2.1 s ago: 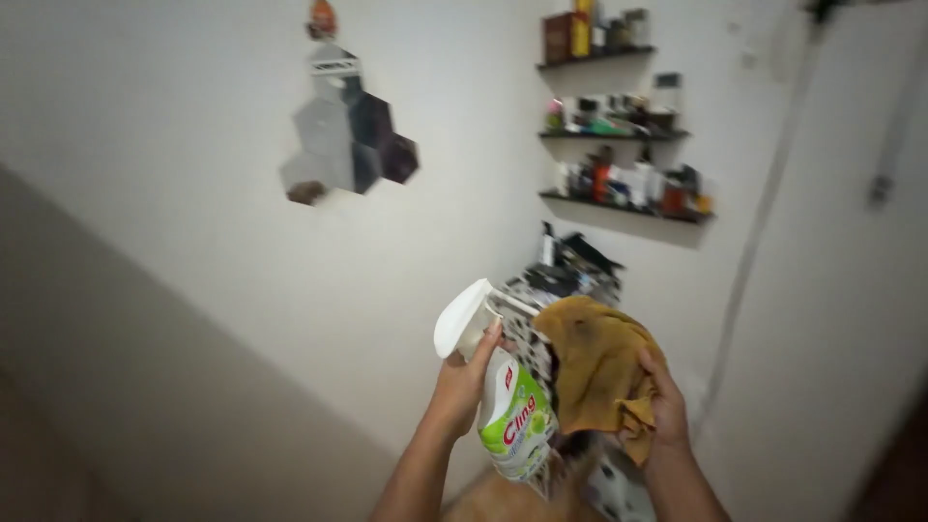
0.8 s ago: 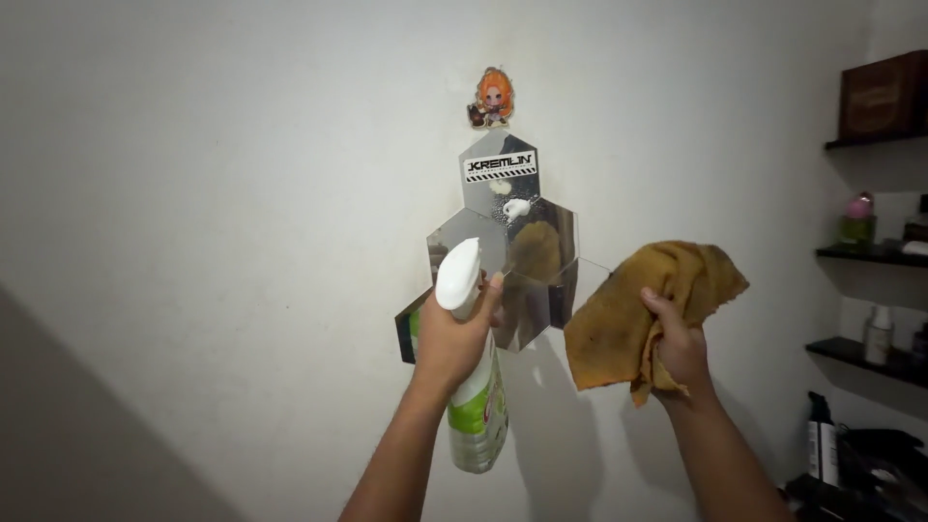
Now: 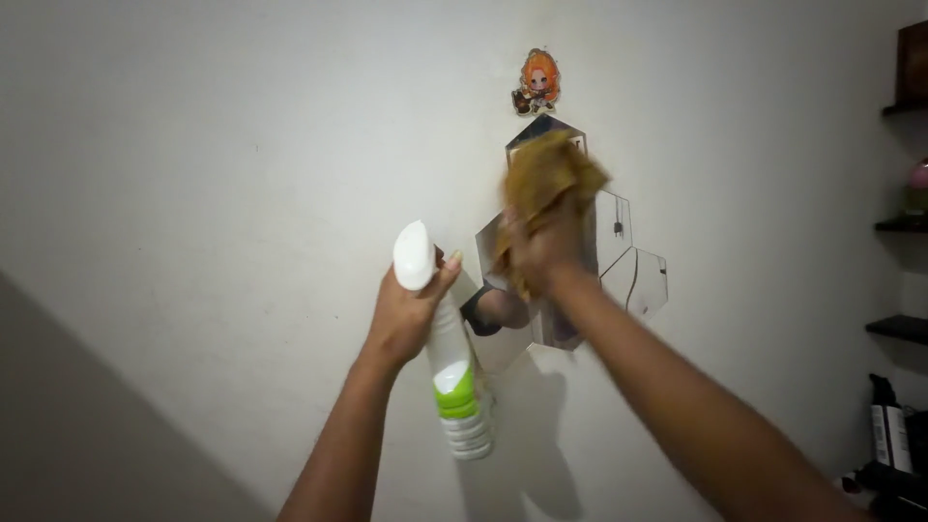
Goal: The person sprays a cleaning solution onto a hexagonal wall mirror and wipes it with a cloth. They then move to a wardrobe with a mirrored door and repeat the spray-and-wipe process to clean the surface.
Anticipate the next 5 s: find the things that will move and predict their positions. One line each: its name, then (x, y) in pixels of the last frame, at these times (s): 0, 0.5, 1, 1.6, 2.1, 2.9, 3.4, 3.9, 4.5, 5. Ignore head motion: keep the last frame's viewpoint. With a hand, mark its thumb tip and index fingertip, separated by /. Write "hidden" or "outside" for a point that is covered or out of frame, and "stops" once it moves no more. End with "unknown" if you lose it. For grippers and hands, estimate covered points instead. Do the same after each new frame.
mustard yellow cloth: (548, 188) (561, 184) (549, 215) (564, 155) (555, 152) (554, 197) (534, 248) (528, 285) (540, 277) (539, 213)
white and green Cling spray bottle: (448, 348) (421, 345) (422, 342) (424, 353) (426, 365) (429, 361) stops
left hand: (459, 258)/(445, 263) (428, 268)/(428, 262) (425, 276)/(427, 257) (423, 284)/(425, 264) (423, 293)/(427, 271) (432, 286)/(436, 270) (436, 280)/(440, 262) (424, 287)/(437, 262) (435, 285)/(442, 269) (440, 283)/(446, 270)
right hand: (502, 216)/(528, 183) (521, 197)/(535, 173) (514, 228)/(527, 200) (529, 162)/(544, 134) (515, 169)/(530, 132) (527, 208)/(542, 178) (516, 265)/(523, 229) (510, 305)/(514, 261) (526, 304)/(525, 271) (516, 237)/(524, 190)

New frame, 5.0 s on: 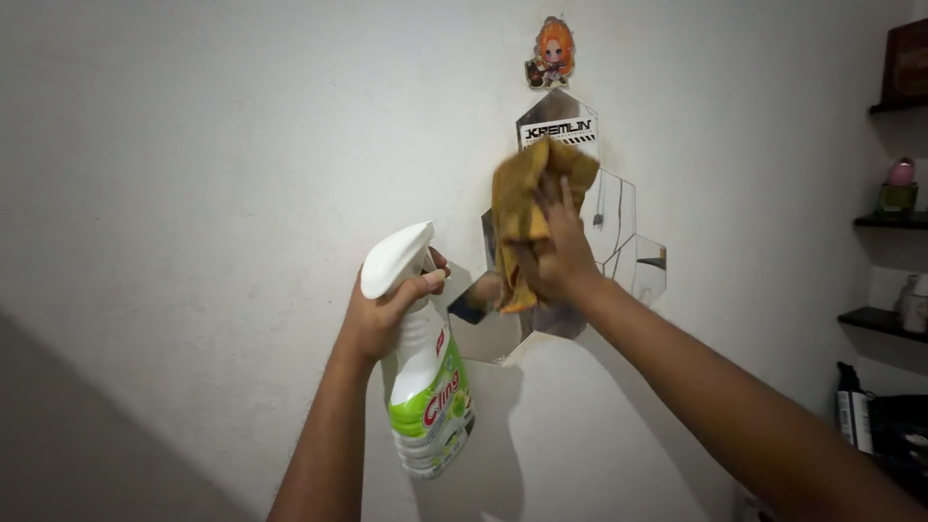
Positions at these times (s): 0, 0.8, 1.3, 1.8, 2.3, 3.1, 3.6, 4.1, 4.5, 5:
mustard yellow cloth: (535, 206) (574, 144) (567, 158) (586, 145) (582, 174) (593, 234) (566, 266) (513, 303) (520, 306) (633, 305)
white and green Cling spray bottle: (422, 360) (431, 357) (434, 355) (439, 362) (438, 364) (432, 366) (419, 362) (410, 384) (443, 401) (529, 408)
left hand: (432, 278)/(437, 264) (439, 281)/(442, 265) (439, 283)/(443, 257) (441, 291)/(442, 265) (443, 288)/(445, 263) (438, 292)/(440, 267) (426, 291)/(432, 268) (427, 311)/(424, 301) (469, 334)/(460, 316) (568, 334)/(555, 325)
right hand: (511, 230)/(519, 181) (531, 160)/(553, 126) (540, 180)/(546, 142) (544, 160)/(548, 140) (543, 189)/(551, 160) (562, 243)/(564, 222) (534, 286)/(540, 249) (492, 342)/(495, 288) (496, 335)/(498, 298) (610, 309)/(610, 294)

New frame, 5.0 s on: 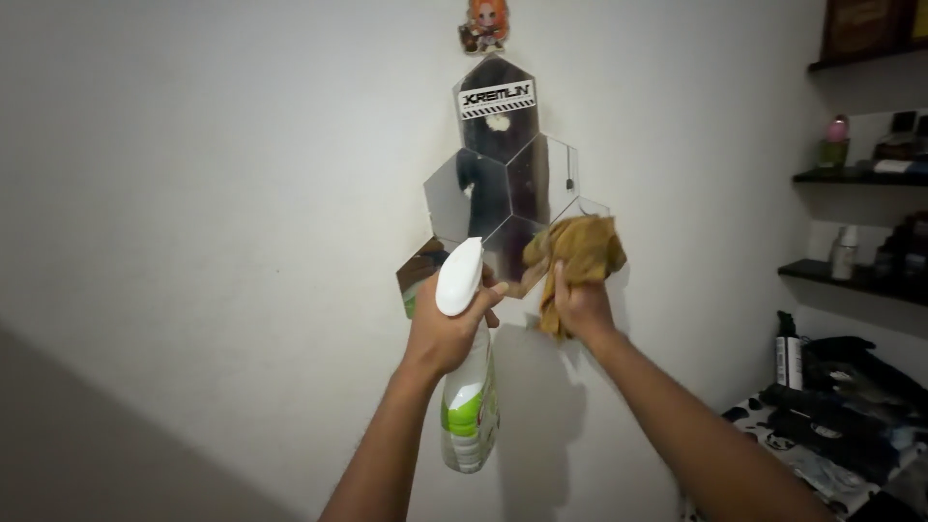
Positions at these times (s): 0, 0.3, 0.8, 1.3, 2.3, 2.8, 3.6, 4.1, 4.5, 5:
mustard yellow cloth: (580, 261) (585, 279) (597, 217) (598, 220) (528, 150) (524, 130) (530, 121) (508, 72) (530, 78) (528, 99)
white and green Cling spray bottle: (467, 365) (515, 363) (482, 372) (424, 346) (415, 323) (391, 282) (396, 281) (397, 279) (405, 286) (405, 294)
left hand: (503, 291)/(492, 283) (560, 297)/(549, 287) (507, 300)/(495, 283) (429, 277)/(414, 264) (423, 238)/(422, 237) (394, 194)/(401, 190) (409, 198)/(409, 196) (406, 195)/(409, 195) (420, 199)/(421, 196) (413, 211)/(414, 210)
right hand: (558, 266)/(560, 251) (573, 295)/(569, 272) (568, 213)/(573, 200) (565, 222)/(571, 205) (491, 169)/(504, 122) (484, 148)/(501, 97) (492, 131)/(502, 91) (458, 92)/(480, 35) (488, 93)/(497, 52) (487, 118)/(508, 70)

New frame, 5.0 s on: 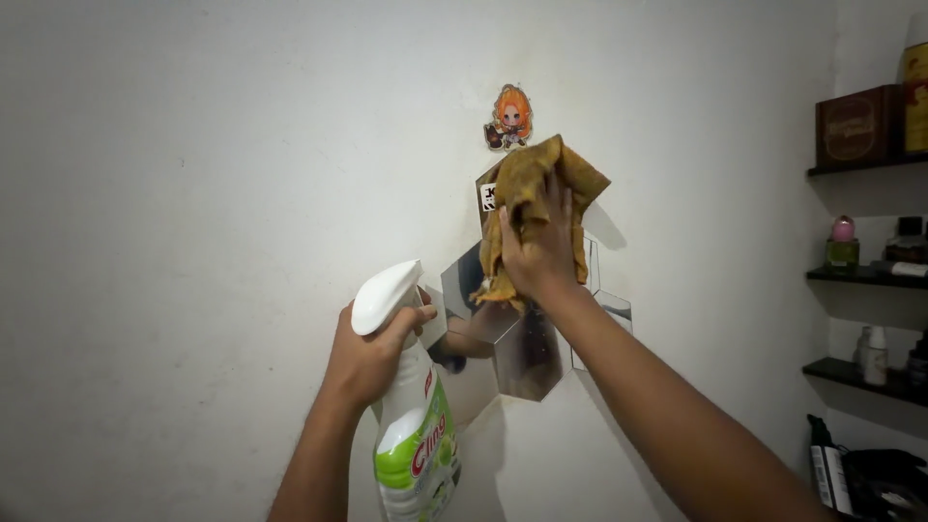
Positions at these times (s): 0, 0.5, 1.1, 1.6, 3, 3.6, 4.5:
mustard yellow cloth: (539, 203) (542, 201) (519, 218) (518, 226) (458, 388) (491, 342) (536, 224)
white and green Cling spray bottle: (409, 402) (404, 399) (402, 404) (407, 409) (337, 478) (370, 477) (447, 436)
left hand: (423, 313)/(423, 309) (415, 310)/(420, 303) (411, 315)/(417, 305) (417, 320)/(421, 315) (352, 394)/(368, 375) (380, 396)/(389, 373) (474, 369)/(458, 347)
right hand: (499, 218)/(520, 177) (501, 211)/(527, 167) (477, 238)/(502, 184) (475, 247)/(499, 192) (426, 429)/(430, 372) (453, 363)/(475, 311) (485, 242)/(515, 187)

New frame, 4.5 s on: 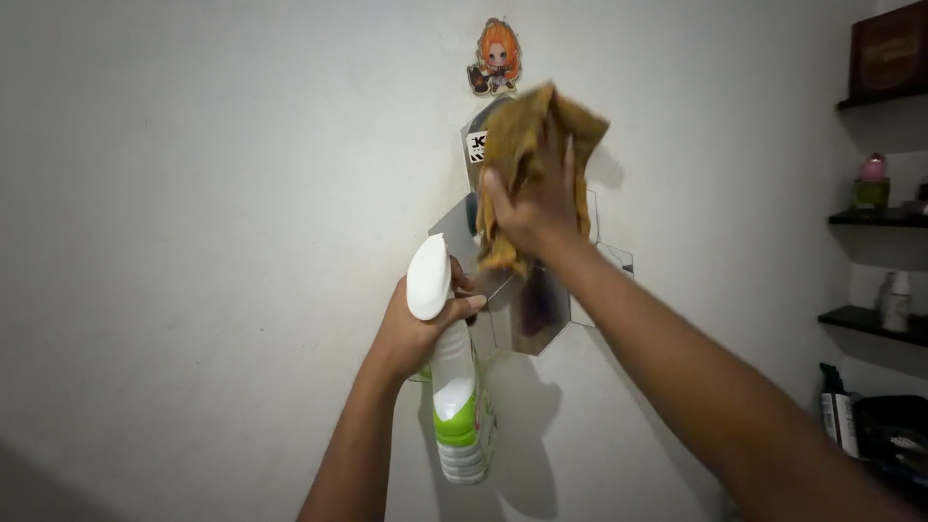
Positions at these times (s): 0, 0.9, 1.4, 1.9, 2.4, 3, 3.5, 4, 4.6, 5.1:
mustard yellow cloth: (538, 162) (563, 221) (606, 244) (606, 287) (613, 306) (613, 293) (617, 281) (610, 290) (617, 282) (702, 346)
white and green Cling spray bottle: (452, 367) (460, 362) (450, 365) (449, 358) (449, 356) (452, 362) (455, 362) (458, 361) (460, 361) (609, 397)
left hand: (477, 305)/(461, 286) (470, 307)/(464, 279) (454, 311)/(452, 279) (453, 307)/(449, 276) (451, 311)/(450, 276) (451, 321)/(451, 276) (454, 325)/(454, 270) (456, 325)/(457, 275) (468, 318)/(463, 272) (631, 341)/(620, 326)
right hand: (487, 184)/(516, 124) (524, 241)/(554, 189) (570, 250)/(579, 225) (572, 298)/(583, 273) (585, 318)/(594, 286) (586, 299)/(593, 273) (585, 293)/(592, 265) (582, 294)/(589, 265) (586, 294)/(589, 268) (687, 330)/(673, 323)

